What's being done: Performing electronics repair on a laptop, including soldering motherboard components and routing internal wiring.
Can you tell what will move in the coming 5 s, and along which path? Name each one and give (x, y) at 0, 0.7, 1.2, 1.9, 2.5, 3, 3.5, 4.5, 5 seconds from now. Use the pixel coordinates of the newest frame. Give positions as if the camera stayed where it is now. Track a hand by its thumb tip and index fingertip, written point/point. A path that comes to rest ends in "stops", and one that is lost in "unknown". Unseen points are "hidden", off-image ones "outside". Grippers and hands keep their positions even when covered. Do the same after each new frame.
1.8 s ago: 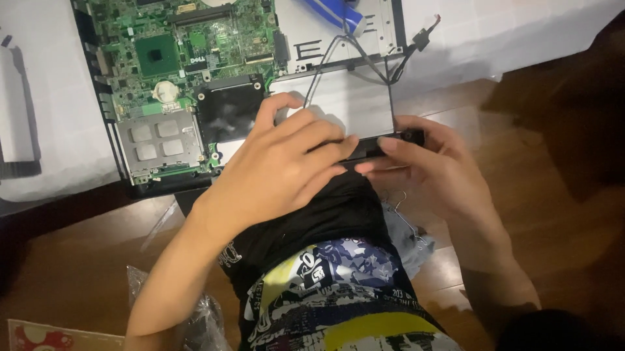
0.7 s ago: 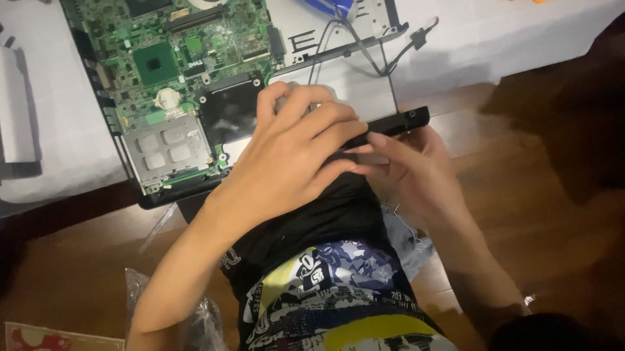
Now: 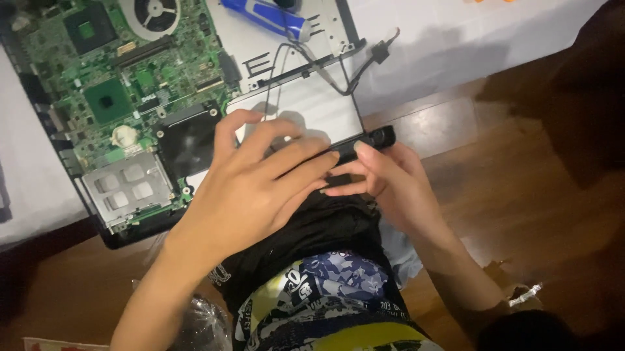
blue and grey screwdriver: (262, 14) (262, 14) (262, 14) (262, 14) (262, 14) (282, 21) (218, 51) outside outside
tiny screw: hidden hidden hidden hidden hidden (374, 34) (298, 143) (249, 145) (246, 142)
left hand: (328, 175)/(333, 156) (342, 165)/(344, 149) (367, 147)/(358, 124) (340, 128)/(332, 118) (227, 98)/(233, 71) (241, 22)/outside unknown
right hand: (358, 149)/(379, 198) (353, 142)/(330, 151) outside outside outside (383, 30)/(375, 48) (301, 143)/(306, 178) (256, 147)/(248, 153) (253, 143)/(245, 147)

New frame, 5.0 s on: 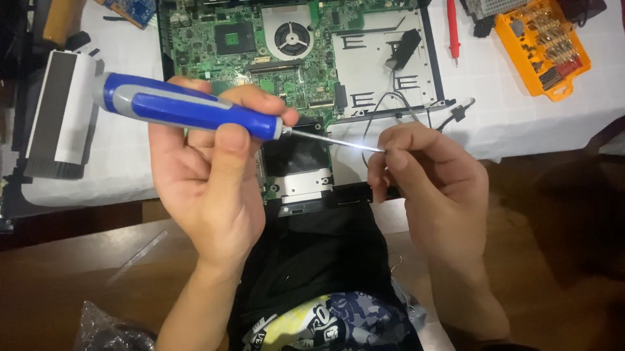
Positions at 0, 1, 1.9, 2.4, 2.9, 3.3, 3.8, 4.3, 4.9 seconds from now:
blue and grey screwdriver: (210, 112) (236, 112) (205, 111) (191, 134) (190, 134) (192, 134) (193, 169) (413, 165) (433, 169)
tiny screw: (385, 150) (388, 128) (397, 115) (327, 132) (331, 134) (333, 135) hidden hidden hidden
left hand: (234, 129)/(208, 94) (242, 121)/(227, 99) (219, 119)/(201, 97) (220, 138)/(179, 118) (221, 138)/(183, 117) (221, 138)/(183, 117) (254, 161)/(235, 146) (431, 147)/(428, 150) (420, 141)/(432, 140)
right hand: (391, 152)/(383, 153) (404, 127)/(399, 127) (408, 121)/(407, 120) (355, 133)/(339, 126) (361, 136)/(345, 118) (370, 131)/(345, 121) (380, 107)/(398, 82) (426, 155)/(442, 129) (434, 153)/(447, 120)

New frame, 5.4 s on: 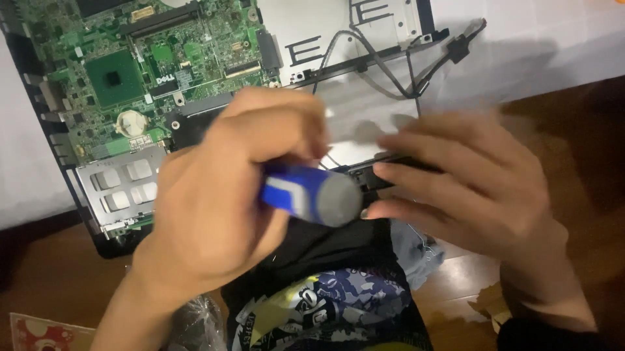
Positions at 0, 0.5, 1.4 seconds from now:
blue and grey screwdriver: (303, 192) (296, 219) (371, 218)
left hand: (303, 152)/(308, 146) (303, 181)/(311, 194) (359, 179)/(367, 190)
right hand: (362, 211)/(379, 168) (374, 179)/(378, 172) (380, 177)/(388, 173)

